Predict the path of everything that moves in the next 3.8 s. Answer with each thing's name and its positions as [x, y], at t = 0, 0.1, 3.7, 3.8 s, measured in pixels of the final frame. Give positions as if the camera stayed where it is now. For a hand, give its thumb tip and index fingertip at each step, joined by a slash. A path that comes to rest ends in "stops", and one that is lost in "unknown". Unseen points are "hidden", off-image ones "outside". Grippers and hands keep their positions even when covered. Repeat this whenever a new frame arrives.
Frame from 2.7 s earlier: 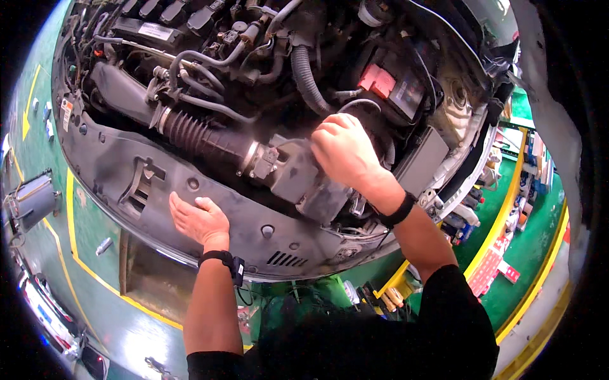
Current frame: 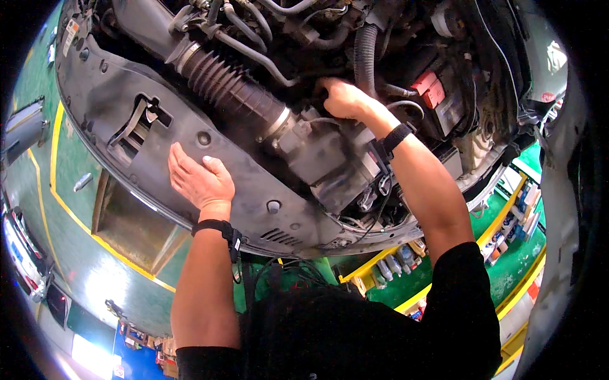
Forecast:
left hand: [205, 157]/[177, 141] [206, 157]/[176, 141] [208, 145]/[181, 137] [207, 144]/[179, 136]
right hand: [331, 102]/[317, 93] [332, 102]/[318, 94] [413, 174]/[440, 182] [418, 198]/[432, 198]

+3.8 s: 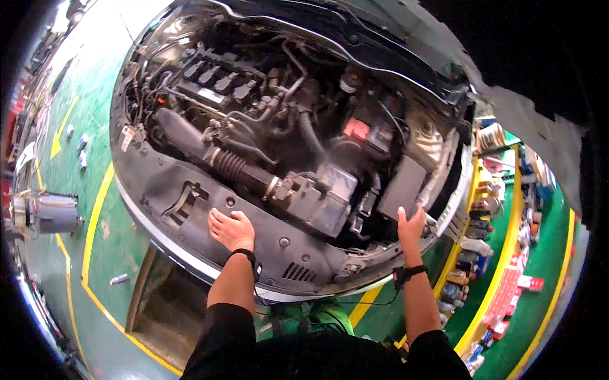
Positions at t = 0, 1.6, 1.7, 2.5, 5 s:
left hand: [232, 213]/[213, 209] outside outside outside [144, 51]/[145, 53]
right hand: [402, 211]/[417, 207] [284, 271]/[300, 254] [286, 269]/[302, 250] [230, 267]/[241, 268] [135, 91]/[136, 101]

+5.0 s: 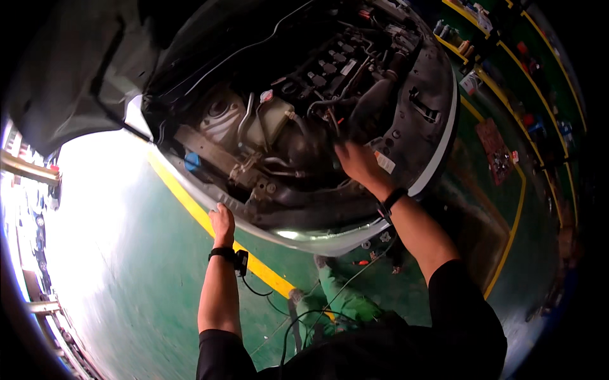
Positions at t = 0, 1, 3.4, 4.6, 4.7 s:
small dark screwdriver: hidden hidden [332, 127] [428, 280] [438, 312]
left hand: [219, 203]/[215, 212] [222, 206]/[210, 214] [219, 207]/[217, 222] [229, 195]/[217, 202] [238, 201]/[223, 194]
right hand: [335, 144]/[344, 149] [285, 96]/[288, 85] [338, 123]/[346, 133] [441, 272]/[430, 275] [448, 309]/[437, 312]

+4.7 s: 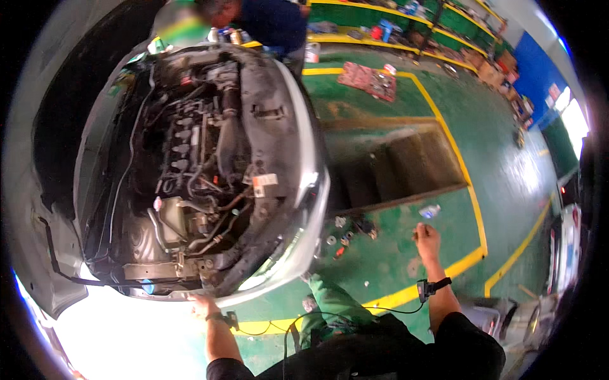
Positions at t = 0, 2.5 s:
small dark screwdriver: [416, 233] [469, 122]
left hand: [204, 293]/[191, 297] [382, 275]/[385, 278]
right hand: [420, 224]/[415, 233] [467, 119]/[467, 124]

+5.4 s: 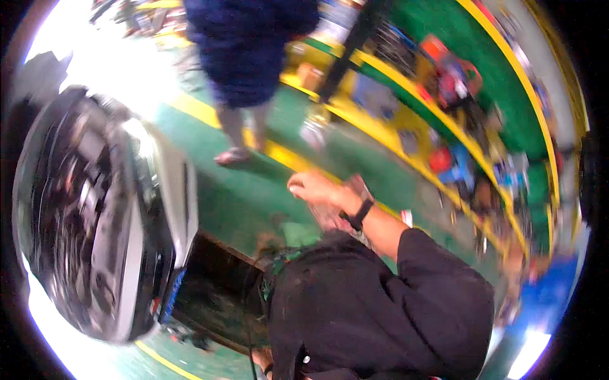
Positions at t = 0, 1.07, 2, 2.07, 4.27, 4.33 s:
small dark screwdriver: hidden [392, 289] [237, 343] [229, 333] [173, 226] [173, 226]
left hand: [262, 344]/[258, 347] [210, 220]/[209, 222] [346, 171]/[338, 171] [361, 179]/[352, 178] [349, 332]/[347, 333] [348, 332]/[346, 334]
right hand: [298, 187]/[296, 186] [398, 283]/[396, 282] [242, 346]/[242, 345] [230, 338]/[232, 338] [165, 229]/[167, 230] [165, 229]/[167, 230]

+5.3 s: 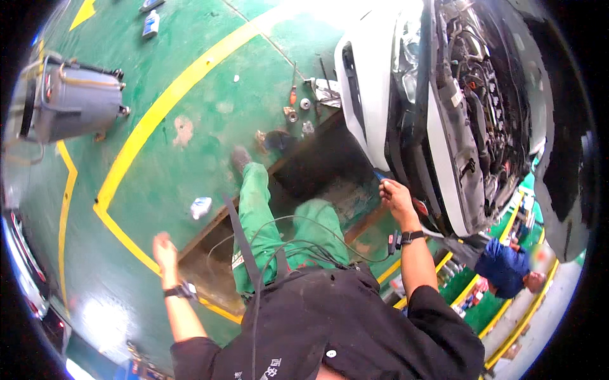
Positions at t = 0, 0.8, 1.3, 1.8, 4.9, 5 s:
small dark screwdriver: [384, 189] hidden hidden [153, 98] hidden hidden
left hand: [169, 244]/[170, 239] [128, 192]/[131, 192] [135, 126]/[137, 128] [152, 99]/[151, 104] [399, 248]/[396, 240] [407, 266]/[407, 257]
right hand: [388, 186]/[383, 185] [355, 127]/[351, 129] [325, 99]/[324, 105] [329, 92]/[332, 93] [336, 336]/[332, 335] [357, 338]/[354, 337]

